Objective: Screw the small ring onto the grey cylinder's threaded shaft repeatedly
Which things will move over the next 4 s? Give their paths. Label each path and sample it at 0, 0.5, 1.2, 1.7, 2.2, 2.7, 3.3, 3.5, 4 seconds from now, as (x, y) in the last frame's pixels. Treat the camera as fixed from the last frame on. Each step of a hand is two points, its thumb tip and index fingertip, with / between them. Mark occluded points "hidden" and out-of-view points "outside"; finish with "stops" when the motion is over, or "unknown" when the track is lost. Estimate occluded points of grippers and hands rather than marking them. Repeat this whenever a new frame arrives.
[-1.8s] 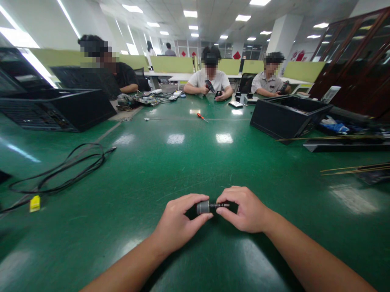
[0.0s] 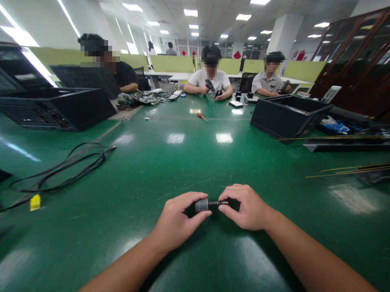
small metal coil spring: (222, 203) (223, 202) (223, 201) (224, 200) (225, 200) (226, 199) (228, 198) stops

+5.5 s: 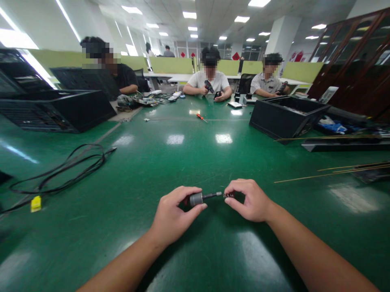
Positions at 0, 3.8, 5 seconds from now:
grey cylinder with threaded shaft: hidden (141, 214) (206, 200)
left hand: (202, 205)/(202, 193) (163, 218)/(159, 193) (212, 209)/(211, 196)
right hand: (227, 201)/(226, 200) (220, 218)/(211, 209) (216, 205)/(212, 199)

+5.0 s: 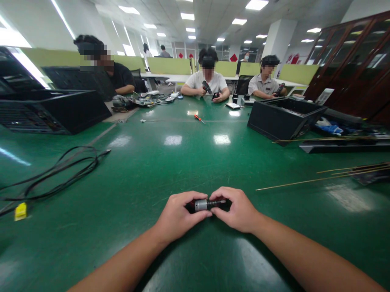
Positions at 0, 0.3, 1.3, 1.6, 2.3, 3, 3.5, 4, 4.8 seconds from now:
right hand: (214, 210)/(210, 204) (210, 210)/(208, 207) (211, 210)/(209, 211) stops

